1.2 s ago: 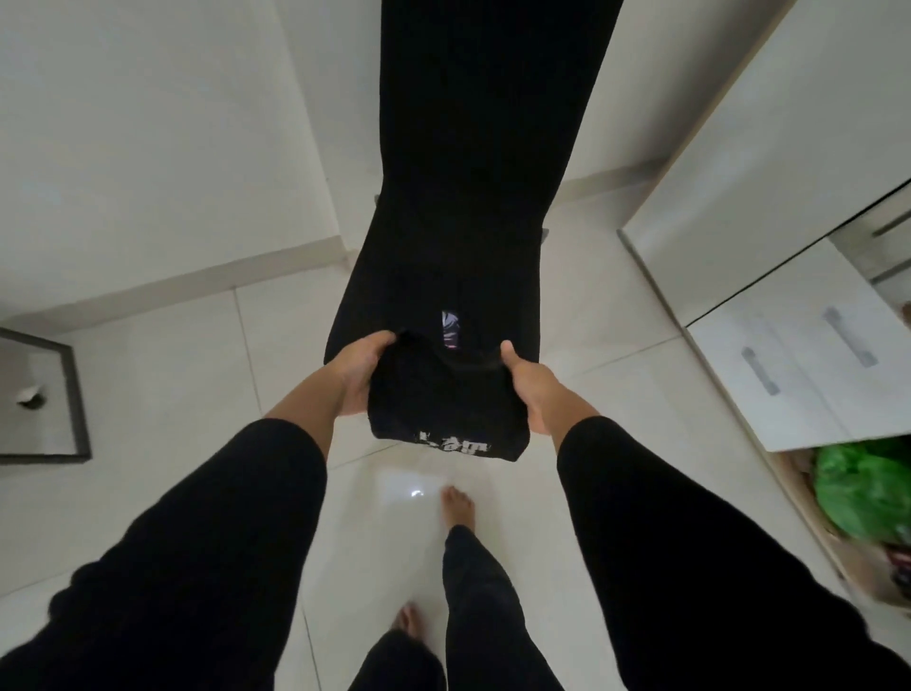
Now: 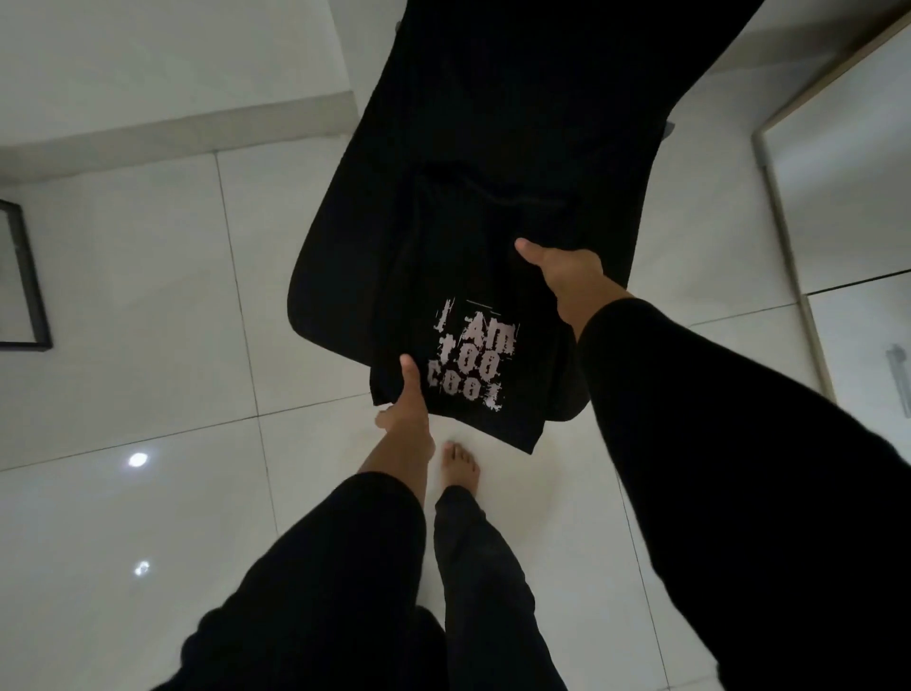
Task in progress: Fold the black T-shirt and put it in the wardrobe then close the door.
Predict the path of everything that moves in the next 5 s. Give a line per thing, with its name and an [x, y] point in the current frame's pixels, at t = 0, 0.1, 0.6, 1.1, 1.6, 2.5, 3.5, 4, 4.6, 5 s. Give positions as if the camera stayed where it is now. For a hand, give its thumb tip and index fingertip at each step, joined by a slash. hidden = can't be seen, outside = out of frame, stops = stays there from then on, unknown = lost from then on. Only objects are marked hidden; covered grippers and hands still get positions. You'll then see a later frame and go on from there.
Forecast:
black T-shirt with printed text: [467, 306] [467, 308] [473, 335] hidden hidden hidden outside outside outside outside
left hand: [405, 348]/[397, 405] [416, 355]/[422, 394] [352, 381]/[374, 388] unknown
right hand: [518, 242]/[547, 259] [508, 241]/[537, 257] [555, 246]/[545, 258] unknown

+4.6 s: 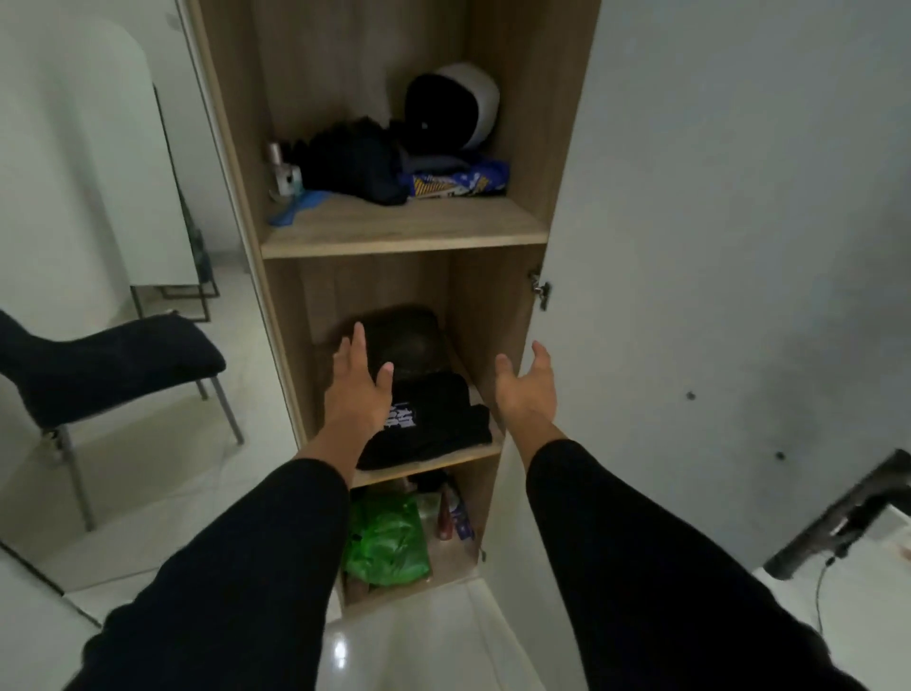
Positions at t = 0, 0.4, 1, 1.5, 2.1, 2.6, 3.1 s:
white wardrobe door: [712, 299] [712, 299] [712, 299] [756, 191] [655, 261] [503, 228] [445, 214]
left hand: [389, 361]/[355, 319] [563, 345]/[520, 268] outside outside [848, 381]/[880, 240] [459, 337]/[443, 195] [302, 284]/[257, 146]
right hand: [500, 353]/[538, 341] [689, 294]/[737, 231] outside outside outside outside [341, 167]/[349, 42]

